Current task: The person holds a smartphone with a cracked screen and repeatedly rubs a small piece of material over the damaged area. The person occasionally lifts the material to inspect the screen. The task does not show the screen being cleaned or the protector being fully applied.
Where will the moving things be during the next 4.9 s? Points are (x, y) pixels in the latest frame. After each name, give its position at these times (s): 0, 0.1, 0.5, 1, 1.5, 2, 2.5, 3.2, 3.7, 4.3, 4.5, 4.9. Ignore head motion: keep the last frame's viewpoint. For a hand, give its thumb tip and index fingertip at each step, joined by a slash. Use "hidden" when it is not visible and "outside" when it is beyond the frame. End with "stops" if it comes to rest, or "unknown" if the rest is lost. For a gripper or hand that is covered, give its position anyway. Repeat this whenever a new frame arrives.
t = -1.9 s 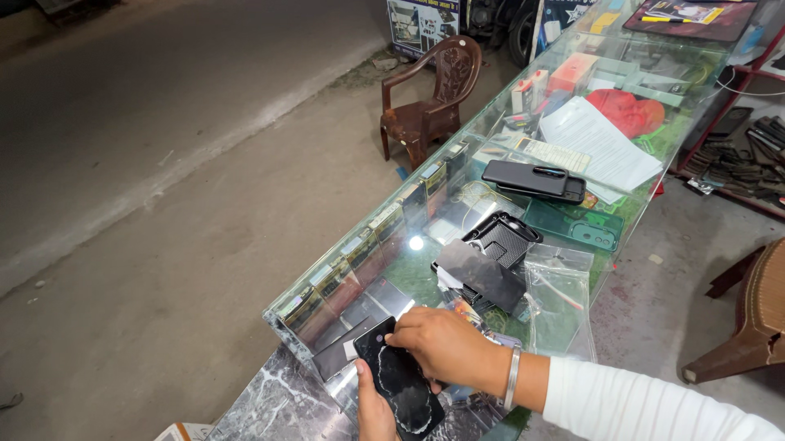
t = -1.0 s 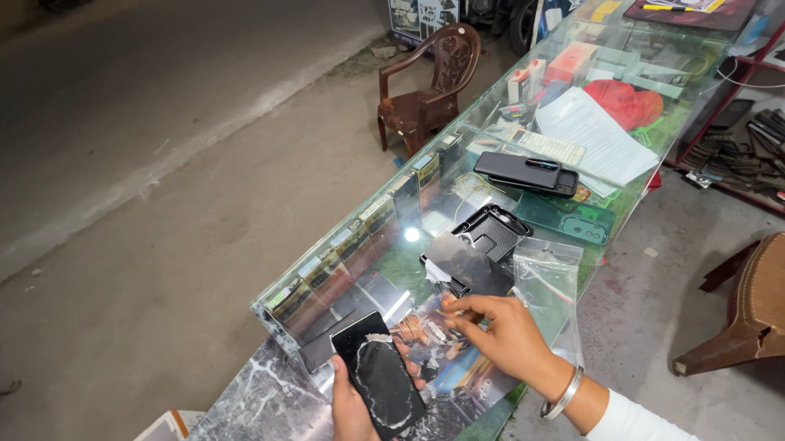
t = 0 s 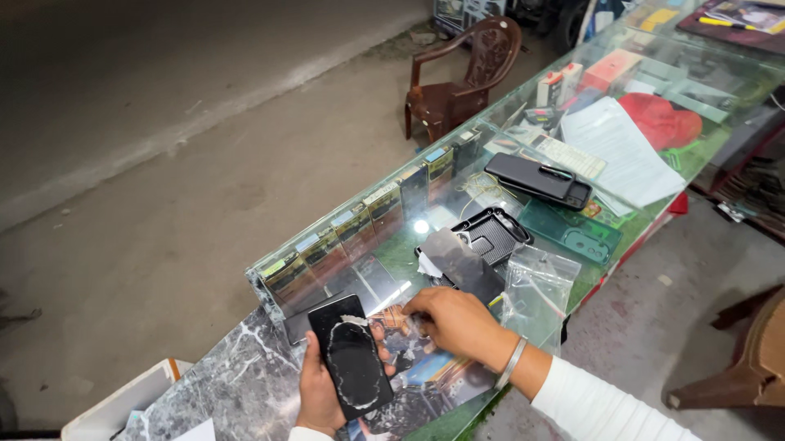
black smartphone with cracked screen: (351, 356) (354, 356) (368, 358) (371, 364) stops
left hand: (307, 330)/(368, 323) (311, 328)/(373, 322) (327, 327)/(393, 335) (328, 334)/(396, 340) (330, 340)/(395, 339) (334, 337)/(397, 340) (332, 335)/(398, 338) (338, 336)/(401, 342) (336, 337)/(397, 342) (338, 338)/(398, 342) (342, 337)/(401, 346) (335, 341)/(384, 336)
right hand: (426, 329)/(409, 314) (429, 329)/(410, 311) (449, 334)/(430, 292) (414, 331)/(417, 325) (394, 331)/(390, 321) (398, 335)/(389, 330) (390, 334)/(384, 330) (395, 312)/(394, 309) (406, 336)/(397, 324) (393, 328)/(387, 330) (389, 321)/(382, 318) (381, 337)/(377, 336)

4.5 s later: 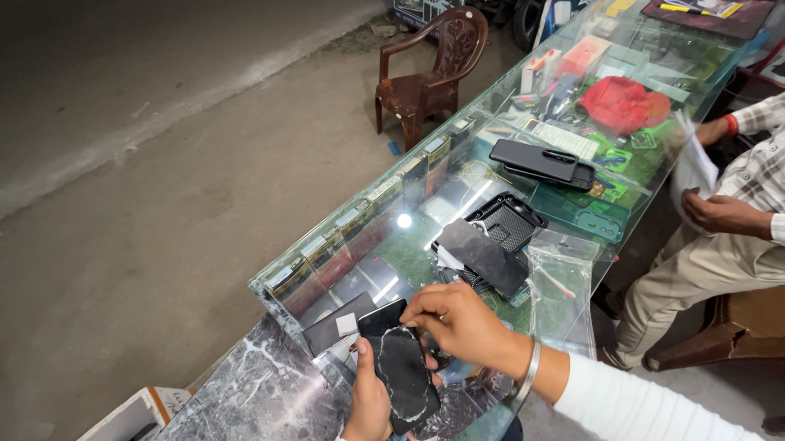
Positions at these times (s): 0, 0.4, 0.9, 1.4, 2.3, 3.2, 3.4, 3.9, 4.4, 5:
black smartphone with cracked screen: (399, 366) (390, 366) (392, 365) (385, 363) stops
small translucent piece of film: (404, 325) (405, 325) (407, 326) (409, 339) (407, 339) (409, 340) (410, 342) (405, 342) (400, 340) (407, 342)
left hand: (358, 341)/(420, 344) (349, 346)/(398, 335) (343, 344)/(412, 336) (336, 347)/(390, 330) (337, 349)/(389, 337) (337, 351)/(397, 339) (339, 352)/(396, 340) (338, 348)/(402, 344) (341, 342)/(404, 343) (333, 344)/(399, 339)
right hand: (414, 320)/(406, 317) (406, 337)/(401, 336) (416, 328)/(409, 324) (419, 346)/(413, 337) (417, 346)/(411, 336) (416, 347)/(415, 342) (418, 351)/(415, 342) (413, 346)/(407, 344) (406, 343)/(404, 341) (419, 345)/(409, 339)

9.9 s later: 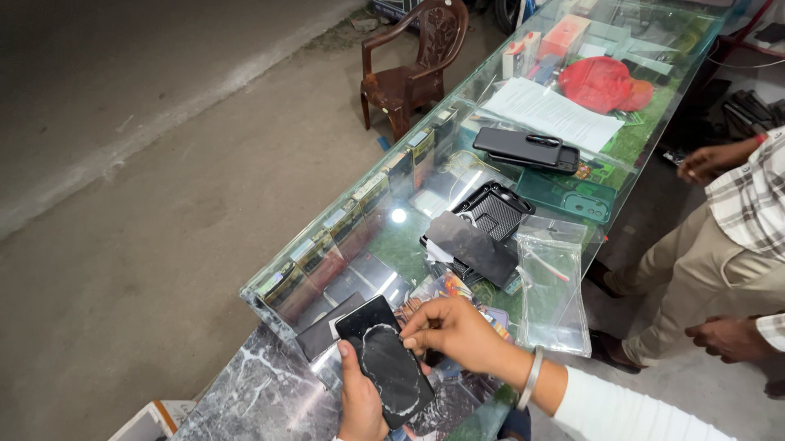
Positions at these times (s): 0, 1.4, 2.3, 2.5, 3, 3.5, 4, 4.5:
left hand: (340, 342)/(403, 339) (341, 347)/(396, 339) (336, 342)/(396, 338) (343, 341)/(410, 342) (332, 340)/(393, 327) (339, 342)/(395, 328) (341, 338)/(390, 325) (342, 336)/(386, 319)
right hand: (409, 342)/(405, 338) (408, 343)/(406, 343) (413, 341)/(405, 340) (413, 339)/(406, 336) (414, 331)/(408, 327) (425, 336)/(407, 326) (427, 325)/(414, 318) (402, 347)/(405, 339)

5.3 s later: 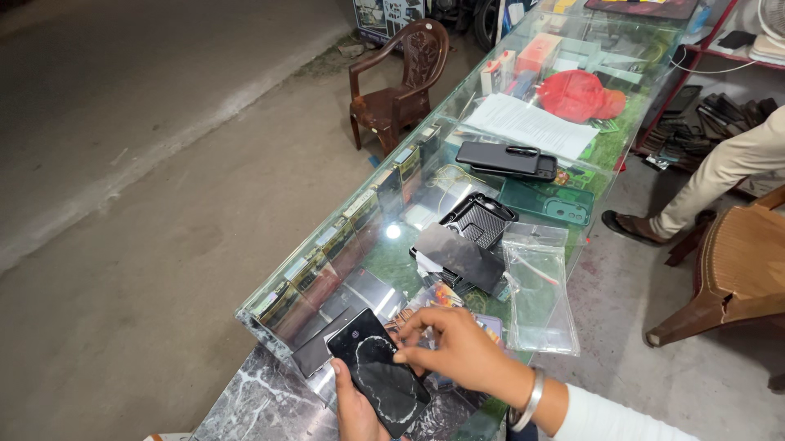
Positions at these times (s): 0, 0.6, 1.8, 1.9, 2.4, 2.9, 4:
right hand: (403, 359)/(406, 344) (439, 336)/(418, 305) (416, 377)/(414, 369) (418, 378)/(414, 367) (412, 373)/(410, 372) (411, 368)/(406, 364) (407, 368)/(404, 365)

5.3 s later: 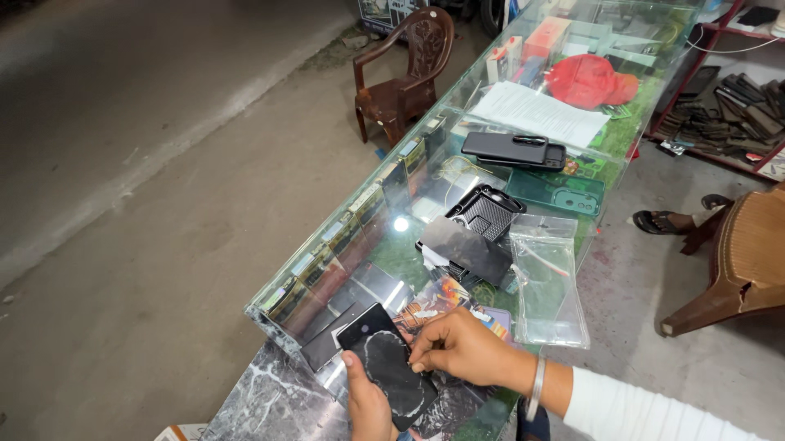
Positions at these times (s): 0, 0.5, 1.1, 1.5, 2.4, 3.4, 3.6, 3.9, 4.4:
left hand: (344, 353)/(392, 339) (329, 359)/(383, 331) (331, 361)/(386, 335) (339, 362)/(387, 337) (335, 364)/(389, 340) (333, 367)/(383, 342) (339, 365)/(387, 343) (329, 362)/(383, 340) (326, 364)/(381, 336)
right hand: (422, 365)/(418, 365) (427, 363)/(427, 356) (426, 365)/(421, 357) (423, 361)/(420, 361) (421, 364)/(417, 360) (421, 367)/(419, 362) (419, 366)/(418, 362) (417, 364)/(411, 344) (423, 366)/(414, 358)

